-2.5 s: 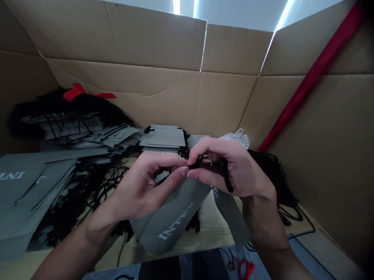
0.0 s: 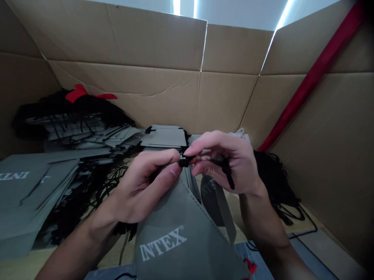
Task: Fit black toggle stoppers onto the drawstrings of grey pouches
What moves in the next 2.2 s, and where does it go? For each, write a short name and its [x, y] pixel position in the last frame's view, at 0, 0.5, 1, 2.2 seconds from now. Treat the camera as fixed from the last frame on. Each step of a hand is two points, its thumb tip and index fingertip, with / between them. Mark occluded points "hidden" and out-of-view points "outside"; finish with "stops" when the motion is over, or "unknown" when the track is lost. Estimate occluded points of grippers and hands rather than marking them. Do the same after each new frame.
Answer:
left hand: [181, 163]/[175, 186] [186, 168]/[180, 187] [184, 172]/[179, 190] [187, 171]/[183, 187]
right hand: [182, 185]/[185, 162] [187, 171]/[193, 162] [188, 168]/[194, 166] [184, 197]/[187, 173]

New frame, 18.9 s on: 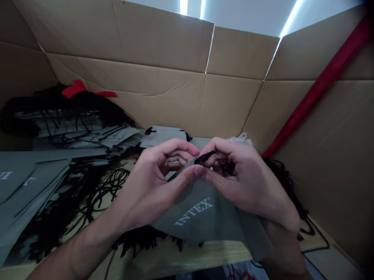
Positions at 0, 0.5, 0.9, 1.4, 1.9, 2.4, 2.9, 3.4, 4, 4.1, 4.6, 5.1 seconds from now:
large grey INTEX drawstring pouch: [205, 210] [182, 217] [178, 199] [176, 196] [178, 190] [179, 194] [180, 194] [176, 205] [184, 206] [184, 215] [177, 161] [227, 109]
small dark grey INTEX pouch: hidden [242, 208] [234, 210] [226, 206] [225, 201] [226, 206] [226, 206] [217, 209] [222, 216] [228, 225] [256, 209] [229, 186]
left hand: [208, 168]/[202, 158] [194, 158]/[198, 163] [190, 155]/[194, 162] [185, 156]/[193, 159] [181, 158]/[197, 156] [184, 160]/[202, 158] [185, 160]/[199, 159] [194, 162]/[195, 174] [190, 168]/[191, 184] [192, 174]/[191, 189] [134, 110]/[139, 115] unknown
right hand: [192, 175]/[200, 167] [217, 155]/[224, 167] [210, 162]/[204, 161] [208, 155]/[217, 154] [209, 157]/[213, 148] [207, 158]/[208, 148] [208, 158]/[208, 147] [191, 163]/[188, 163] [190, 178]/[196, 174] [187, 184]/[198, 178] [214, 165]/[210, 129] [233, 121]/[234, 138]

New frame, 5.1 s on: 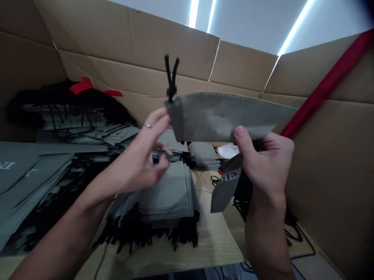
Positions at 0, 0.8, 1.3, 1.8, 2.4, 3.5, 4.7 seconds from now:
large grey INTEX drawstring pouch: [228, 118] [197, 227] [198, 231] [211, 219] [213, 212] [219, 217] [212, 222]
small dark grey INTEX pouch: [226, 187] [259, 205] [229, 199] [227, 185] [231, 174] [225, 184] hidden
right hand: [233, 130]/[233, 145] [232, 150]/[230, 147] [207, 160]/[207, 162] [214, 154]/[212, 160] [207, 166]/[206, 165] [206, 181]/[204, 182] unknown

